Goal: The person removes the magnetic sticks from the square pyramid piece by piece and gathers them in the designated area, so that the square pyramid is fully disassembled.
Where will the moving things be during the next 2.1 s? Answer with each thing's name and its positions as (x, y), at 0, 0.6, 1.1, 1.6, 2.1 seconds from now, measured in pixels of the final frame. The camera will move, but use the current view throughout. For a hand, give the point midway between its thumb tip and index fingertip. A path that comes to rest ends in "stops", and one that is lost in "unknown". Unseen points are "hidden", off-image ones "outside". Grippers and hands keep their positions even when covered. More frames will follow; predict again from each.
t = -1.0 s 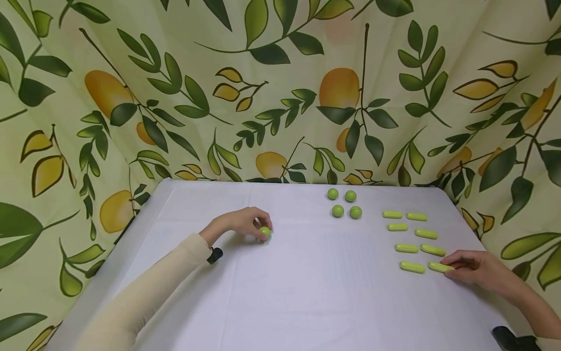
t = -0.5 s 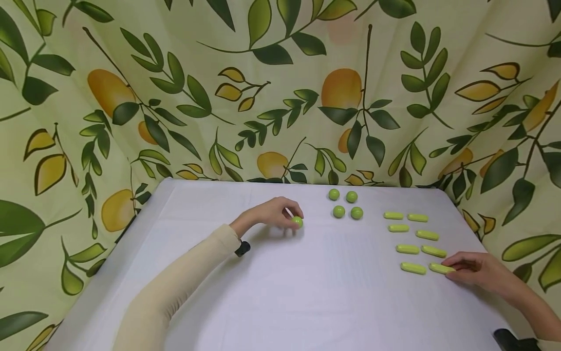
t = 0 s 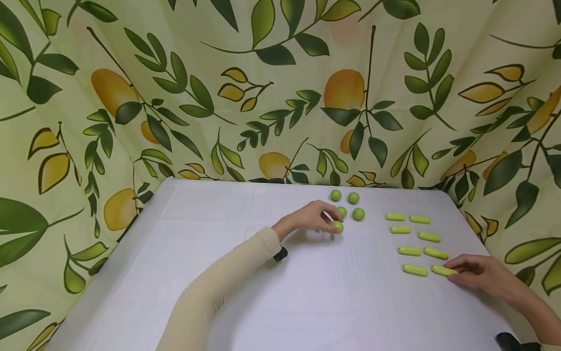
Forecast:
green magnetic ball: (337, 227) (356, 229) (352, 229) stops
left hand: (343, 228) (363, 232) (360, 231) (358, 231) (351, 229)

